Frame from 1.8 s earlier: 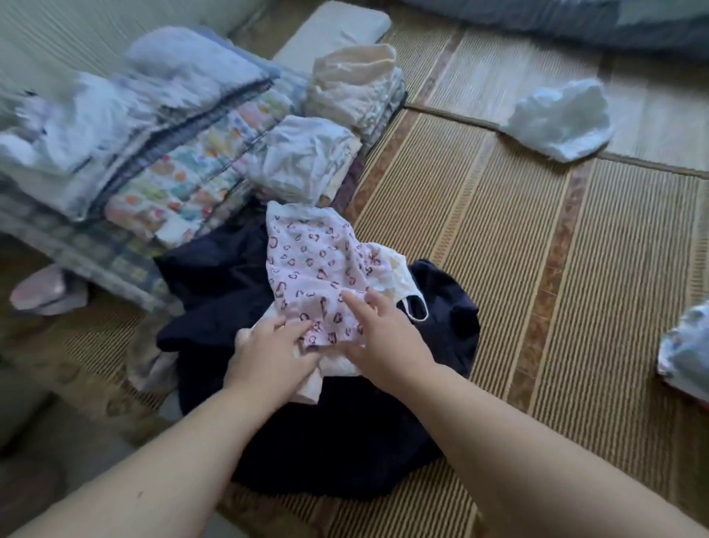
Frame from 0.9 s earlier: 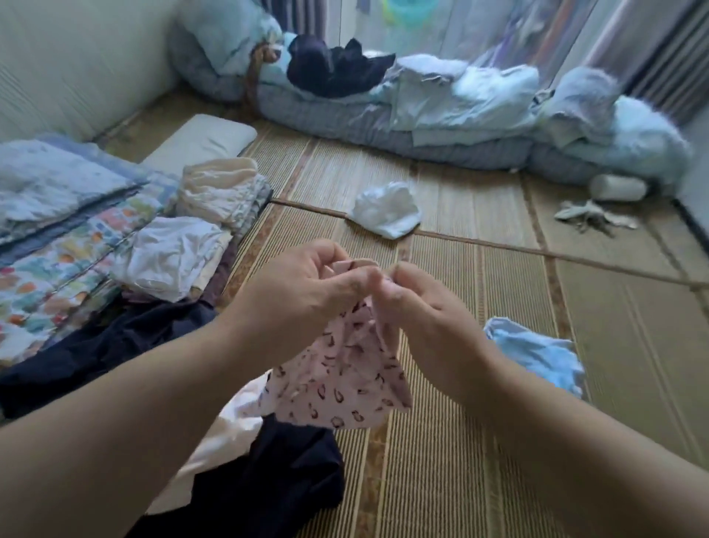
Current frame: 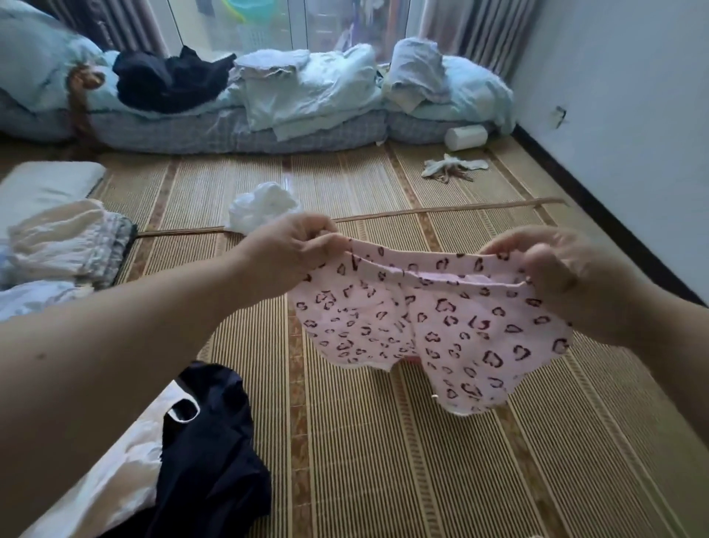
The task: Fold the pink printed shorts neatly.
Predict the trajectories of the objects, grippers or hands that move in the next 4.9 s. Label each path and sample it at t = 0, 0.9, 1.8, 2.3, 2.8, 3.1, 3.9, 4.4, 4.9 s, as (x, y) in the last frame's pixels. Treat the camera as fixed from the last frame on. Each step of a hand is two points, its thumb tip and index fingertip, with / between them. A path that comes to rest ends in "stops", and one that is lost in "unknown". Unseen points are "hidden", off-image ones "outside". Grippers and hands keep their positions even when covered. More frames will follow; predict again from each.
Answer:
pink printed shorts: (427, 322) (423, 370) (428, 380) (418, 375) (396, 396) (386, 504) (388, 495) (390, 494) (418, 349)
left hand: (348, 253)/(338, 262) (389, 292)/(384, 307) (479, 274)/(490, 324) (410, 311)/(414, 303) (385, 419)/(382, 409) outside (364, 466)/(339, 440) (367, 485)/(374, 434) (399, 350)/(402, 313)
right hand: (494, 253)/(470, 272) (484, 304)/(458, 295) (432, 311)/(430, 281) (451, 319)/(435, 296) (427, 442)/(402, 425) outside (416, 468)/(443, 446) (411, 464)/(430, 441) (449, 328)/(447, 304)

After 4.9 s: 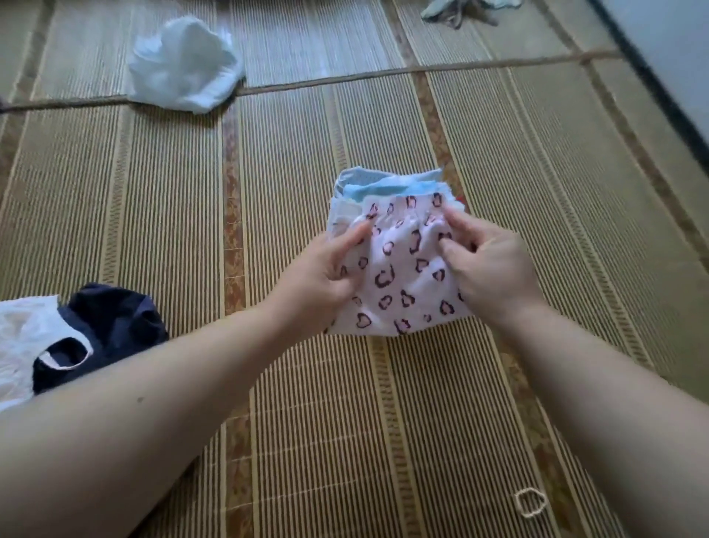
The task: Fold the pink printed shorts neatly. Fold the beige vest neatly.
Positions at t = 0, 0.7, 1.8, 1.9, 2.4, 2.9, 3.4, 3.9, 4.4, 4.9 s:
pink printed shorts: (399, 266) (402, 218) (390, 205) stops
beige vest: (28, 349) (28, 349) (33, 381) (26, 383) outside (456, 261) (611, 247) (515, 255) (397, 446) (388, 458)
left hand: (363, 271)/(368, 213) (371, 211)/(365, 154) outside outside unknown
right hand: (441, 235)/(442, 197) (404, 233)/(455, 163) outside outside unknown

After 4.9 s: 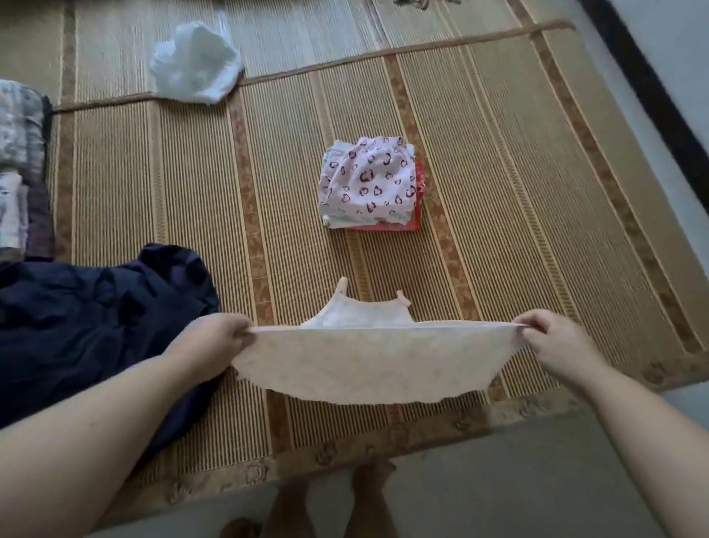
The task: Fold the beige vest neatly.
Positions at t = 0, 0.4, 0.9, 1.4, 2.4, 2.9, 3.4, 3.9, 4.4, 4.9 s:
beige vest: (374, 357) (377, 331) (378, 329) (392, 318) (389, 316) (378, 330) (392, 322) (386, 328) (387, 314) (386, 312)
left hand: (254, 333)/(255, 342) (292, 295)/(285, 268) (305, 380)/(309, 367) (312, 343)/(315, 346) (288, 328)/(322, 324) (317, 341)/(323, 353) (325, 346)/(357, 321) (328, 344)/(328, 345) (352, 280)/(345, 271) (360, 324)/(359, 282)
right hand: (523, 328)/(510, 330) (468, 294)/(475, 284) (450, 395)/(436, 359) (488, 273)/(476, 278) (320, 411)/(327, 372) (382, 382)/(367, 381) (370, 392)/(388, 358) (412, 385)/(397, 365) (430, 301)/(449, 291) (409, 320)/(440, 281)

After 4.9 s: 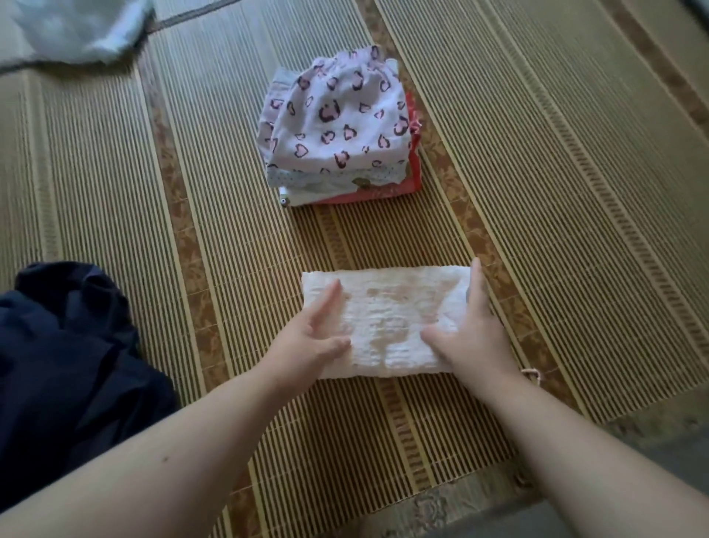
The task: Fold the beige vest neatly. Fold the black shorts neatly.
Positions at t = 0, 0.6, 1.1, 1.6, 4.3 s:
beige vest: (388, 319) (343, 100) (341, 129) (324, 104) hidden
left hand: (349, 344)/(340, 279) (284, 103)/(254, 13) (320, 164)/(266, 105) (273, 194)/(242, 89) unknown
right hand: (424, 327)/(463, 261) (372, 63)/(390, 2) (346, 153)/(380, 92) (254, 173)/(265, 66) unknown

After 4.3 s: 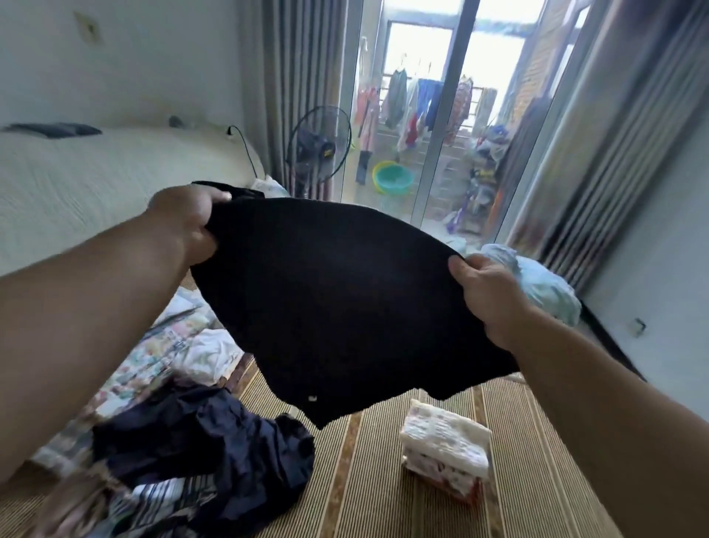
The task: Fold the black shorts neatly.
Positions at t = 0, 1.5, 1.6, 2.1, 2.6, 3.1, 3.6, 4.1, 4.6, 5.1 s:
black shorts: (343, 300) (385, 396) (366, 398) (332, 336) (256, 266) (294, 327) (369, 330) (379, 360) (346, 388) (350, 342)
left hand: (244, 200)/(250, 193) (434, 364)/(433, 295) (406, 338)/(403, 304) (333, 175)/(337, 162) (292, 72)/(293, 69) (188, 206)/(195, 206) (370, 245)/(370, 259) (361, 285)/(352, 230) (329, 308)/(334, 305) (317, 318)/(325, 303)
right hand: (442, 255)/(440, 275) (408, 348)/(401, 332) (392, 357)/(390, 340) (447, 406)/(445, 408) (331, 357)/(334, 353) (414, 280)/(428, 264) (393, 242)/(394, 254) (409, 269)/(402, 259) (409, 320)/(403, 309) (391, 331)/(391, 324)

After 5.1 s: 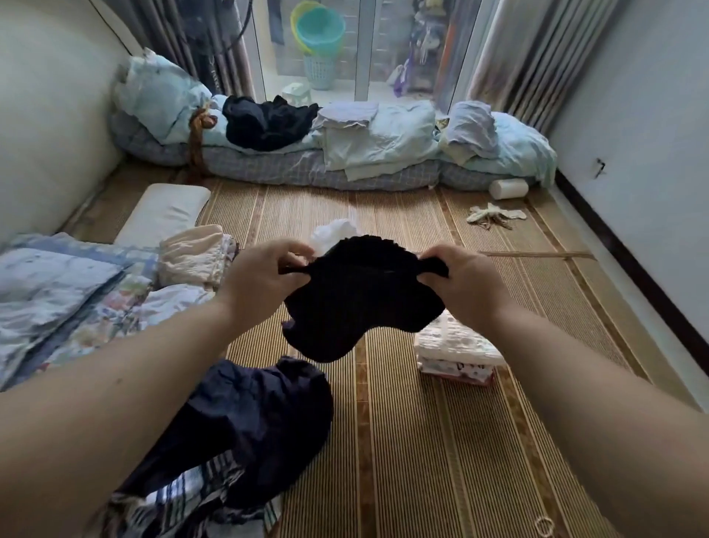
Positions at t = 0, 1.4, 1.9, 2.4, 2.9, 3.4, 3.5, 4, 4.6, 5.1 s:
black shorts: (360, 294) (375, 422) (407, 449) (430, 453) (435, 461) (439, 450) (437, 450) (445, 452) (476, 454) (566, 403)
left hand: (309, 278)/(316, 255) (364, 423)/(358, 393) (408, 494)/(394, 447) (372, 506)/(399, 465) (361, 473)/(379, 479) (425, 401)/(430, 410) (437, 396)/(436, 386) (439, 465)/(454, 437) (453, 489)/(470, 442) (538, 419)/(553, 391)
right hand: (421, 272)/(417, 262) (380, 423)/(379, 392) (430, 487)/(424, 425) outside/(404, 497) (417, 526)/(405, 503) (480, 460)/(470, 455) (482, 454)/(472, 456) (446, 478)/(464, 447) (480, 501)/(495, 443) (582, 439)/(597, 406)

